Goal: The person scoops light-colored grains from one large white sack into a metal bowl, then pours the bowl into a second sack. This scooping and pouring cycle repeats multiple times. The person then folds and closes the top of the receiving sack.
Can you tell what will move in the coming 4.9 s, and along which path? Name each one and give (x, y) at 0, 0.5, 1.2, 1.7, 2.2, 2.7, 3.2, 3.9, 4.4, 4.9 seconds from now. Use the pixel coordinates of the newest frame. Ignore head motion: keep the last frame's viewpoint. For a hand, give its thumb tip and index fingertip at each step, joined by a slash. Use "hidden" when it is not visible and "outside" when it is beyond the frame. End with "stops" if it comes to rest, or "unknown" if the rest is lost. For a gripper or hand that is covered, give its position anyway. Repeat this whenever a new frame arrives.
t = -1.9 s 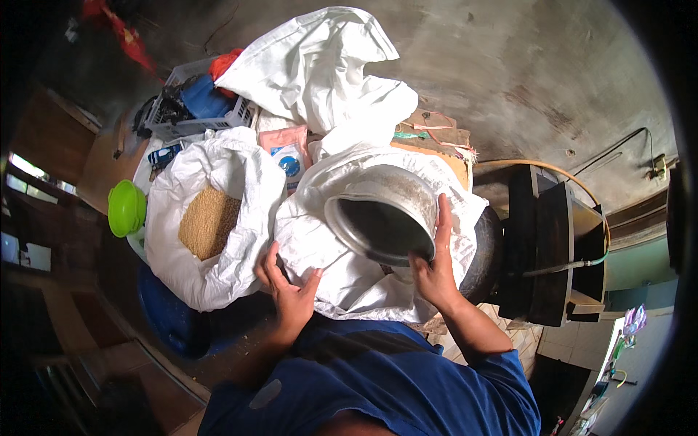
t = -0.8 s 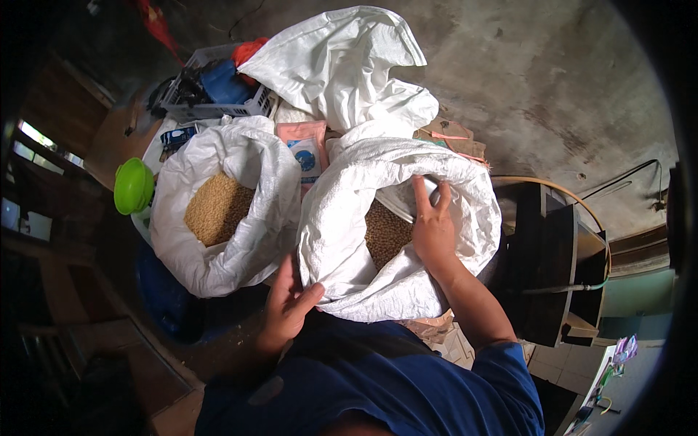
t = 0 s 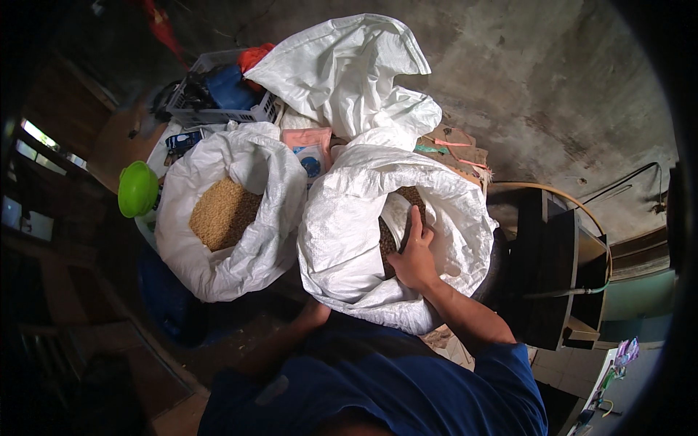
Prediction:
metal bowl: (397, 223) (409, 236) (432, 241) (435, 230) (275, 175) (223, 176) (232, 144) (495, 215) (509, 228) (531, 217)
right hand: (396, 257)/(422, 208) (417, 254)/(409, 244) (452, 272)/(439, 259) (461, 271)/(444, 249) (312, 197)/(304, 183) (263, 190)/(229, 149) (281, 167)/(255, 102) (493, 260)/(518, 231) (508, 268)/(544, 238) (526, 259)/(538, 241)

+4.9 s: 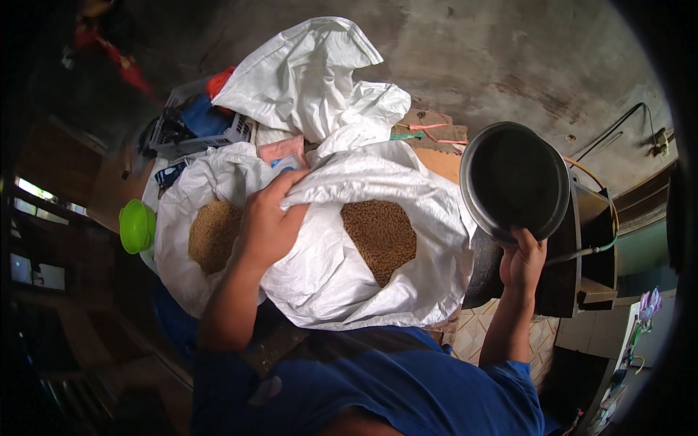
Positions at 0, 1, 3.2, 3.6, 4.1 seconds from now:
metal bowl: (515, 183) (532, 206) (415, 183) (385, 191) (378, 203)
white woven sack of grain: (371, 238) (375, 228) (377, 227) (370, 216) (374, 223)
left hand: (309, 202)/(306, 172) (417, 237)/(429, 236) (323, 296)/(309, 252) (301, 291)/(297, 262) (339, 282)/(339, 265)
right hand: (517, 228)/(527, 207) (529, 241)/(541, 224) (437, 204)/(433, 160) (411, 217)/(400, 174) (391, 238)/(398, 187)

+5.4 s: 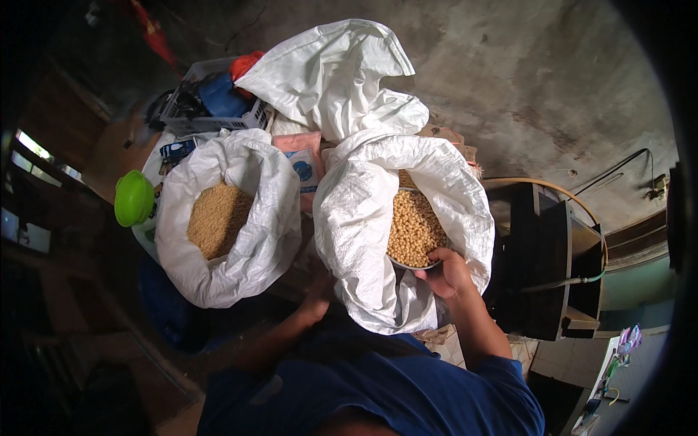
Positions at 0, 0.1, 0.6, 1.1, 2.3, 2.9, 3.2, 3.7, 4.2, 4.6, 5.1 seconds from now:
metal bowl: (417, 227) (421, 231) (421, 242) (257, 175) (270, 135) (455, 151) (513, 205) (539, 237) (541, 222) (540, 215) (445, 186)
white woven sack of grain: (399, 231) (404, 231) (393, 238) (393, 238) (393, 238) (393, 238) (393, 238) (393, 230) (386, 216) (382, 186) (351, 245)
left hand: (330, 298)/(334, 263) (334, 294)/(333, 260) (316, 297)/(323, 288) (192, 296)/(184, 280) (175, 261)/(170, 243) (213, 297)/(167, 261) (381, 368)/(410, 317) (399, 293)/(404, 252) (388, 256)/(391, 251) (332, 192)/(343, 178) (407, 299)/(411, 268)
right hand: (430, 252)/(419, 243) (438, 258)/(426, 247) (455, 286)/(434, 260) (298, 204)/(290, 174) (296, 140)/(294, 143) (472, 203)/(465, 190) (515, 252)/(517, 238) (539, 274)/(541, 264) (541, 256)/(547, 244) (542, 248)/(540, 243) (471, 243)/(468, 208)

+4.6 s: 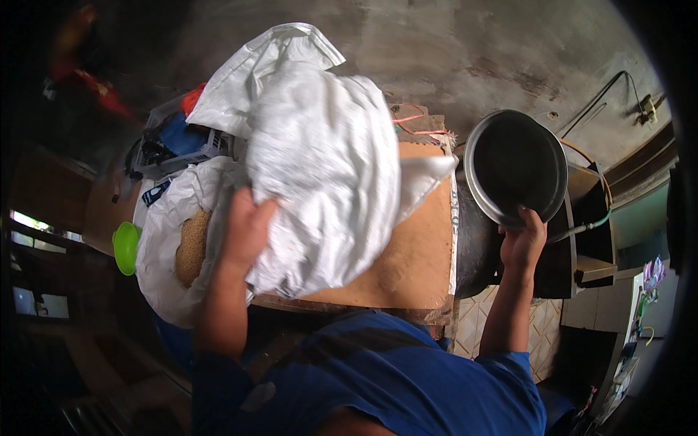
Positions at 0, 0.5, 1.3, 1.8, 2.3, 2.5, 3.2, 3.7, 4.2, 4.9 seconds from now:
metal bowl: (516, 169) (386, 166) (394, 195) (381, 174) (361, 191) (355, 203) (377, 217) (394, 216) (349, 200) (197, 214)
white woven sack of grain: (325, 183) (309, 249) (337, 230) (343, 212) (364, 211) (362, 215) (377, 225) (374, 224) (360, 232) (360, 232)
left hand: (278, 202)/(289, 185) (386, 289)/(384, 257) (275, 271)/(280, 241) (268, 279)/(269, 245) (305, 274)/(311, 260) (306, 273)/(312, 258) (312, 270)/(314, 259) (315, 279)/(314, 253) (289, 307)/(294, 292) (190, 298)/(163, 290)
right hand: (526, 204)/(523, 199) (428, 220)/(418, 183) (422, 217)/(414, 162) (403, 194)/(394, 154) (371, 225)/(380, 174) (362, 235)/(378, 185) (382, 233)/(372, 224) (419, 242)/(407, 229) (395, 241)/(367, 217) (221, 203)/(190, 164)

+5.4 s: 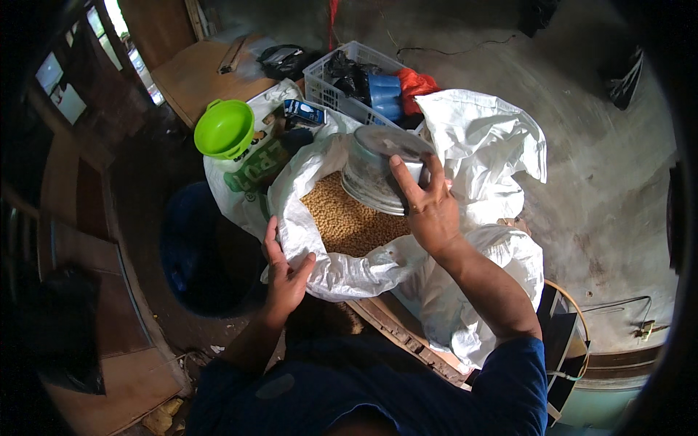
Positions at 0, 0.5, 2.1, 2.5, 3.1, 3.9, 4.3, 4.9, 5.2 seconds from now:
metal bowl: (387, 169) (540, 233) (564, 319) (565, 321) (560, 325) (577, 298) (503, 281) (502, 280) (488, 274)
white woven sack of grain: (478, 292) (478, 292) (478, 292) (478, 292) (476, 281) (498, 275) (486, 287) (497, 295) (476, 289)
left hand: (312, 256)/(276, 220) (381, 298)/(358, 253) (520, 278)/(540, 248) (496, 352)/(512, 310) (496, 304)/(503, 298) (457, 292)/(467, 262) (437, 290)/(432, 271) (440, 300)/(439, 274) (398, 299)/(403, 284)
right hand: (419, 197)/(393, 160) (538, 267)/(575, 245) (550, 342)/(567, 336) (551, 343)/(568, 339) (546, 346)/(564, 344) (561, 340)/(572, 319) (503, 318)/(537, 279) (501, 292)/(515, 268) (480, 294)/(509, 267)

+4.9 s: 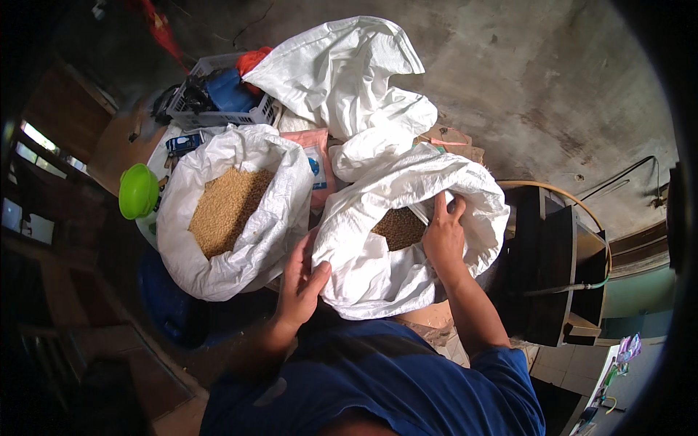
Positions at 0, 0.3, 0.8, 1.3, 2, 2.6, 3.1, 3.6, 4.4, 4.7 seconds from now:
metal bowl: (432, 207) (412, 207) (392, 215) (404, 227) (425, 236) (417, 242) (272, 200) (246, 206) (247, 180) (235, 168)
white woven sack of grain: (406, 231) (402, 230) (394, 233) (412, 238) (413, 245) (397, 237) stops
left hand: (321, 264)/(316, 235) (309, 274)/(317, 256) (335, 275)/(337, 254) (362, 277)/(360, 252) (329, 268)/(332, 252) (312, 307)/(316, 285) (205, 299)/(199, 274) (215, 222)/(213, 211) (185, 277)/(181, 273) (205, 281)/(202, 278)
right hand: (438, 221)/(441, 187) (414, 233)/(436, 188) (391, 250)/(419, 206) (395, 249)/(414, 222) (435, 258)/(423, 244) (445, 291)/(425, 264) (305, 234)/(295, 215) (267, 235)/(271, 195) (277, 196)/(272, 140) (273, 195)/(249, 144)

